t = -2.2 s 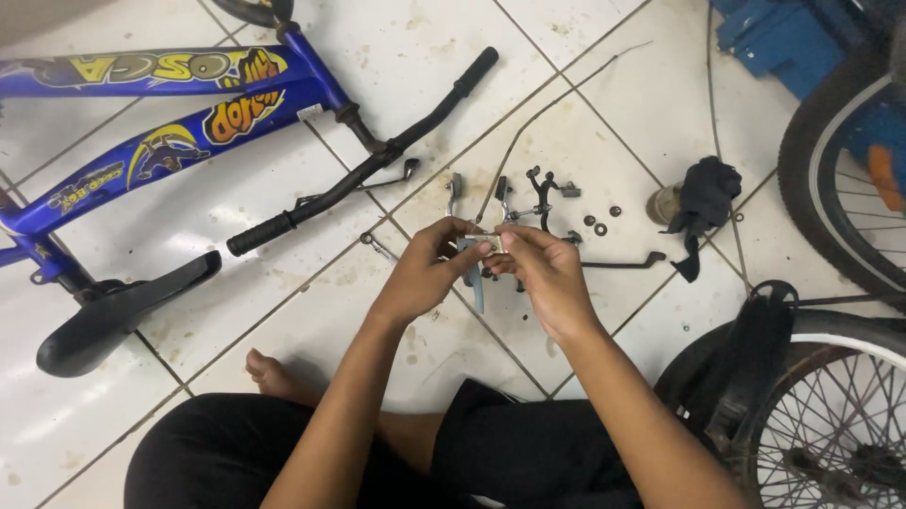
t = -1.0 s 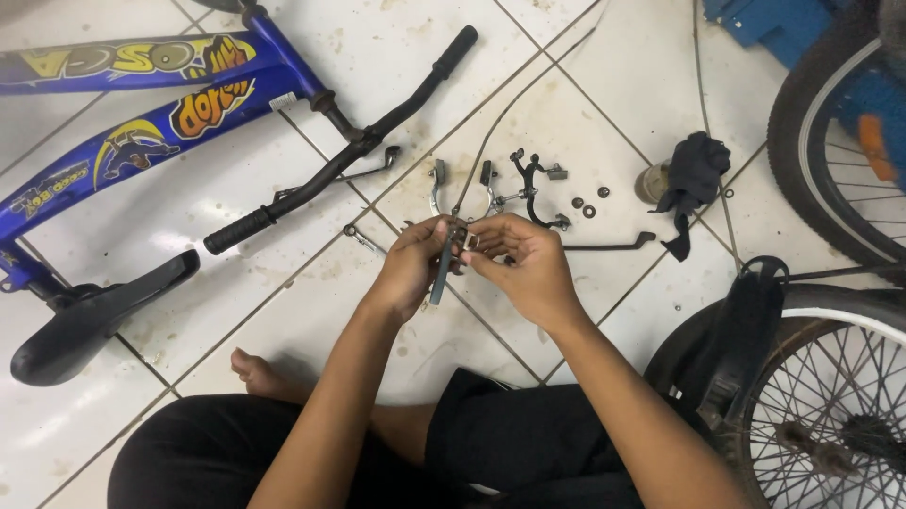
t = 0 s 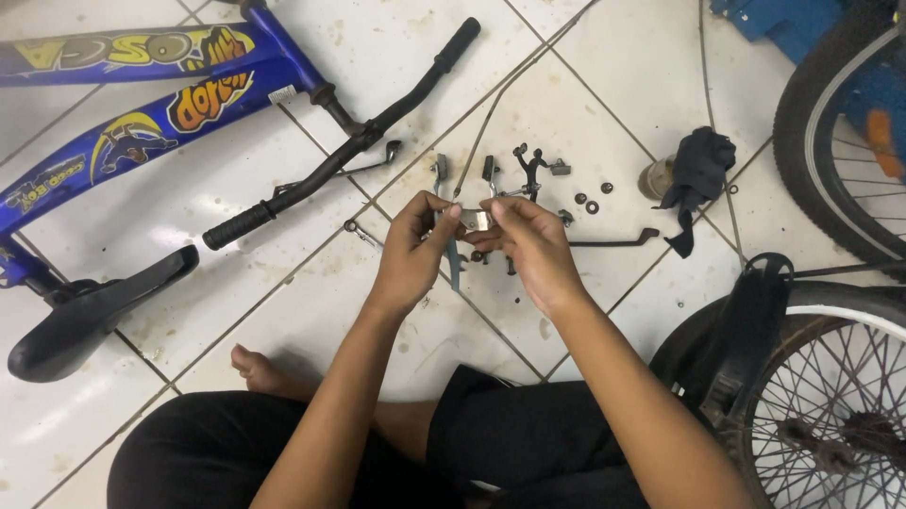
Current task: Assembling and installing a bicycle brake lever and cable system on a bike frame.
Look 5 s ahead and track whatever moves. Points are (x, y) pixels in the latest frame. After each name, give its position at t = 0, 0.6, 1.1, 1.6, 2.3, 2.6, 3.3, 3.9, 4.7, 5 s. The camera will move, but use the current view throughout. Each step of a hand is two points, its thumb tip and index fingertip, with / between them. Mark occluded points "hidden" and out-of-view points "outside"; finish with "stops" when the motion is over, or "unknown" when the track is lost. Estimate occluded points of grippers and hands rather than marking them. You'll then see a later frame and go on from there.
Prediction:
grey brake lever with cable: (464, 223) (456, 217) (415, 196) (368, 182) (373, 185) (379, 185) (439, 211) (470, 252) stops
silver brake caliper: (462, 195) (462, 195) (462, 195) (456, 214) (481, 174) (460, 190) (457, 201) stops
black plastic fender: (749, 336) (749, 336) (749, 336) (749, 336) (749, 336) (749, 336) (749, 336) (749, 336) (819, 338) (770, 240)
left hand: (456, 207)/(459, 217) (446, 204)/(450, 205) (401, 185)/(411, 181) (347, 169)/(356, 165) (352, 170)/(362, 169) (359, 168)/(369, 168) (440, 201)/(438, 198) (483, 268)/(470, 242) (576, 324)/(585, 274) (690, 396)/(680, 283)
right hand: (494, 205)/(479, 207) (475, 238)/(479, 199) (480, 234)/(468, 212) (462, 231)/(464, 217) (495, 179)/(491, 169) (472, 199)/(468, 190) (567, 184)/(557, 166) (792, 337)/(805, 313) (793, 406)/(879, 362) (729, 330)/(833, 285)

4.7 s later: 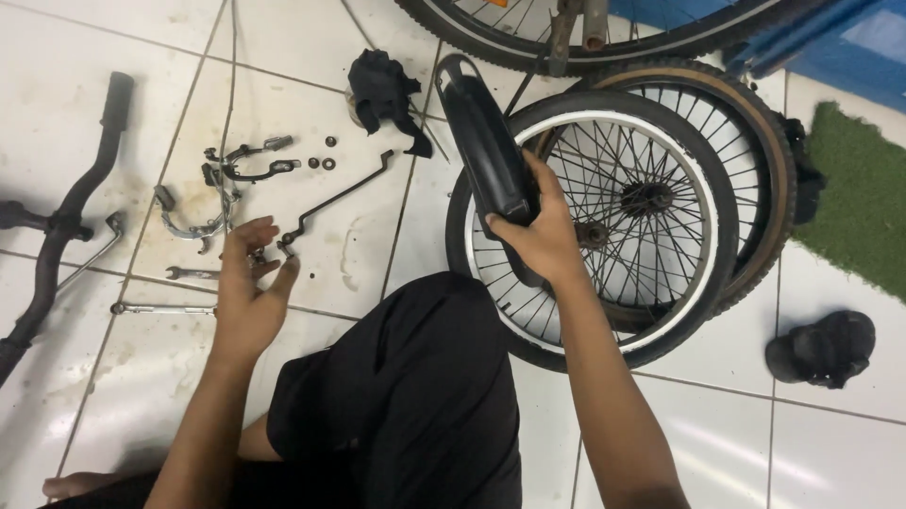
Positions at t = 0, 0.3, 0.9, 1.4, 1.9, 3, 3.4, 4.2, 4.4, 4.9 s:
grey brake lever with cable: (260, 263) (260, 263) (260, 263) (260, 263) (260, 263) (260, 263) (260, 263) (260, 263) (260, 263) (242, 261)
black plastic fender: (491, 158) (390, 109) (317, 124) (299, 106) (315, 101) (306, 110) (306, 110) (297, 109) (301, 106) (289, 90)
white-rimmed bicycle wheel: (592, 233) (592, 233) (592, 233) (592, 233) (592, 233) (620, 240) stops
left hand: (294, 263)/(269, 221) (389, 262)/(325, 183) (360, 193)/(290, 150) (333, 124)/(277, 111) (336, 148)/(289, 102) (447, 188)/(449, 178) (423, 187)/(418, 177) (198, 251)/(195, 229) (192, 258)/(176, 238) (246, 277)/(221, 260)
right hand: (488, 220)/(522, 150) (394, 195)/(433, 116) (350, 167)/(357, 132) (365, 213)/(372, 201) (417, 183)/(422, 160) (476, 218)/(492, 172) (425, 200)/(420, 183) (312, 191)/(327, 189) (325, 183)/(347, 133) (323, 143)/(336, 138)

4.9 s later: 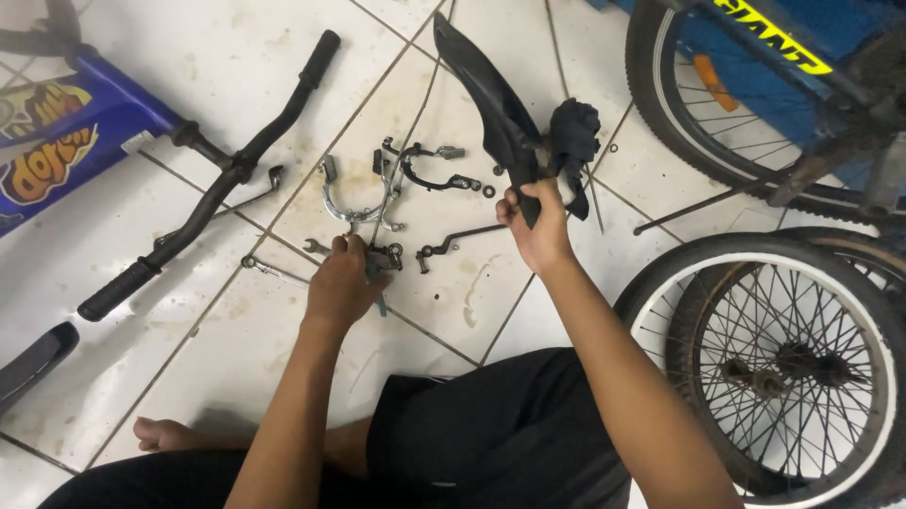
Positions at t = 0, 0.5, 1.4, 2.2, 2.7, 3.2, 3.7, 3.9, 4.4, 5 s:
grey brake lever with cable: (378, 262) (371, 261) (315, 336) outside (216, 453) (257, 291) (261, 277) stops
black plastic fender: (501, 120) (499, 130) (494, 145) stops
left hand: (382, 282)/(363, 256) (371, 275)/(358, 254) (320, 359)/(306, 315) outside (212, 502)/(197, 447) (251, 291)/(252, 274) (268, 287)/(254, 257) (265, 284)/(256, 256) (251, 272)/(257, 256) (239, 271)/(248, 258)
right hand: (520, 186)/(528, 182) (496, 205)/(522, 165) (351, 256)/(358, 252) (209, 419)/(208, 355) (152, 379)/(155, 296) (249, 246)/(255, 241) (269, 281)/(271, 261) (266, 285)/(268, 268) (272, 301)/(270, 278) (423, 266)/(425, 250)

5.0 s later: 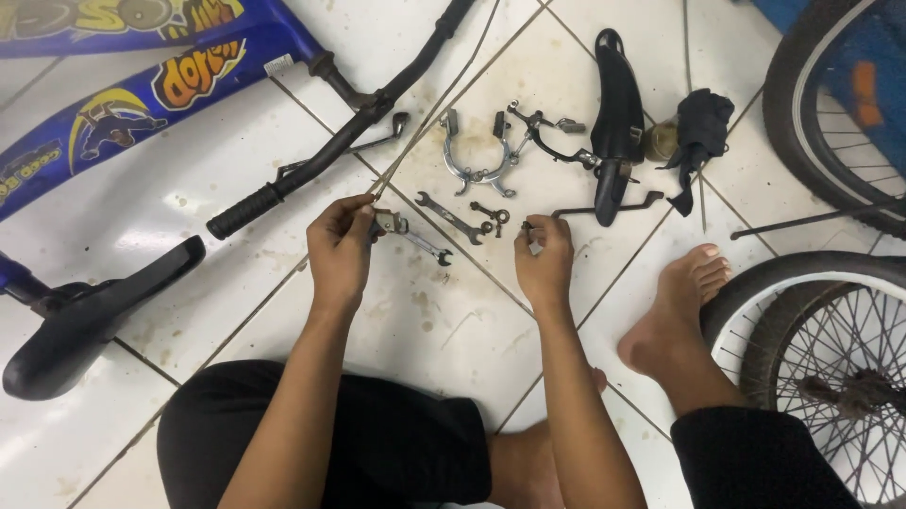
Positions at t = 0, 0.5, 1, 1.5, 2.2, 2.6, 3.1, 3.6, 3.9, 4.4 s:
silver brake caliper: (477, 174) (477, 174) (477, 174) (475, 167) (471, 142) (480, 149) stops
small curved metal clamp: hidden hidden hidden hidden (463, 186) (469, 181) (466, 193) (444, 193) (446, 193) (489, 199)
left hand: (369, 209)/(375, 198) (367, 206)/(377, 194) (367, 211)/(384, 199) (363, 211)/(379, 193) (364, 212)/(378, 194) (364, 213)/(378, 195) (363, 212)/(377, 196) (362, 211)/(376, 194) (363, 209)/(381, 196) (389, 217)/(396, 200)
right hand: (525, 235)/(529, 220) (456, 236)/(452, 218) (475, 212)/(481, 198) (476, 168)/(477, 168) (466, 145)/(467, 142) (464, 190)/(475, 179) (465, 202)/(461, 183) (475, 203)/(464, 183) (445, 205)/(441, 198) (485, 208)/(484, 197)

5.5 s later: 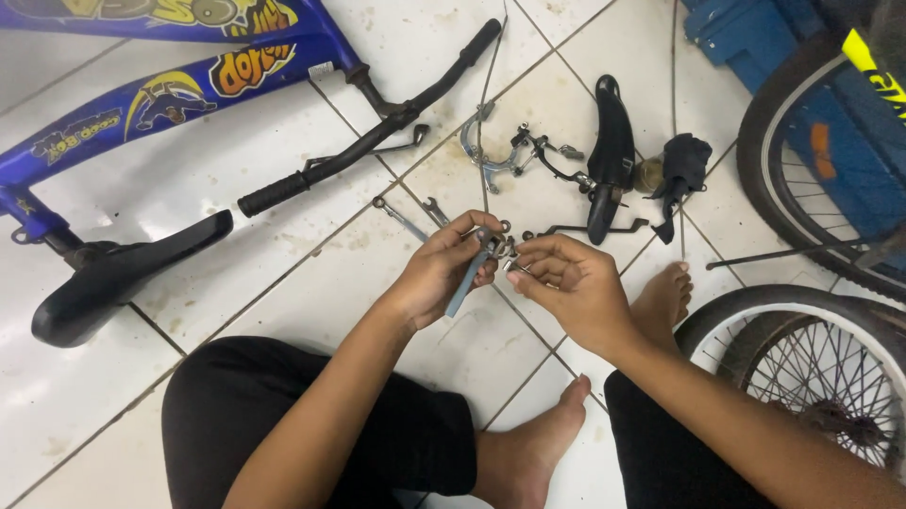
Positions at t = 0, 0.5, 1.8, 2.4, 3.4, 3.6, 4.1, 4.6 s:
small curved metal clamp: (515, 264) (539, 254) (525, 253) (508, 269) (543, 243) (537, 247) (530, 255) (533, 255)
left hand: (481, 238)/(501, 228) (488, 234)/(493, 219) (485, 225)/(488, 227) (490, 216)/(506, 232) (473, 236)/(483, 202) (470, 234)/(486, 194) (469, 235)/(489, 207) (476, 239)/(495, 217)
right hand: (516, 280)/(517, 249) (540, 257)/(534, 238) (538, 244)/(522, 254) (506, 282)/(508, 275) (537, 253)/(536, 236) (528, 262)/(537, 242) (521, 268)/(537, 225) (523, 276)/(526, 244)

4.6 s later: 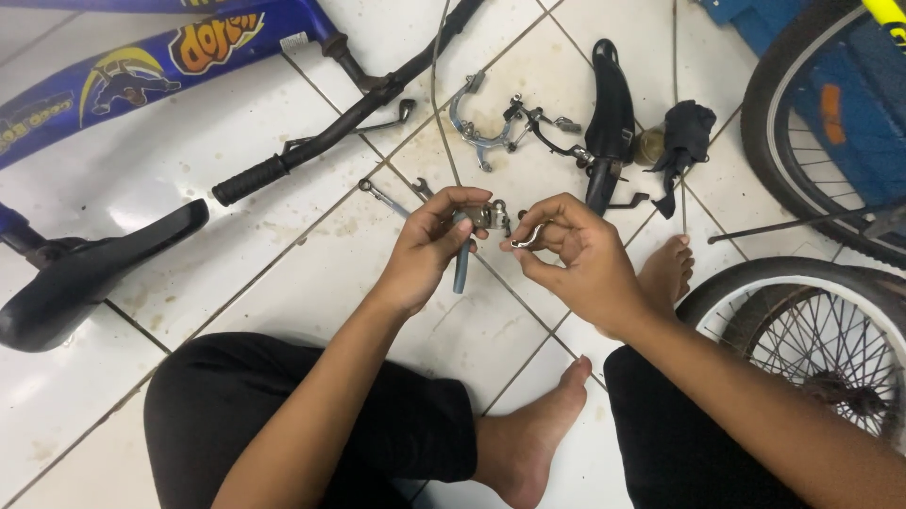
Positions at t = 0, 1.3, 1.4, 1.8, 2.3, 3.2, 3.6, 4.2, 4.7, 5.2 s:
grey brake lever with cable: (474, 218) (477, 227) (479, 224) (477, 217) (478, 224) (481, 229) (479, 236) (484, 233) (477, 223) (480, 230)
small curved metal clamp: (527, 238) (510, 226) (513, 224) (509, 220) (499, 234) (512, 223) (560, 238) (507, 237) stops
left hand: (466, 222)/(486, 198) (479, 225)/(500, 204) (479, 224)/(497, 202) (477, 221)/(491, 197) (480, 216)/(490, 198) (475, 229)/(496, 215) (483, 236)/(495, 209) (495, 244)/(482, 208) (481, 228)/(468, 205) (492, 241)/(490, 204)
right hand: (517, 261)/(520, 226) (512, 235)/(506, 216) (514, 232)/(509, 216) (518, 232)/(513, 212) (511, 238)/(502, 228) (526, 228)/(500, 209) (550, 223)/(541, 240) (512, 235)/(512, 254) (506, 225)/(497, 240) (505, 229)/(506, 249)

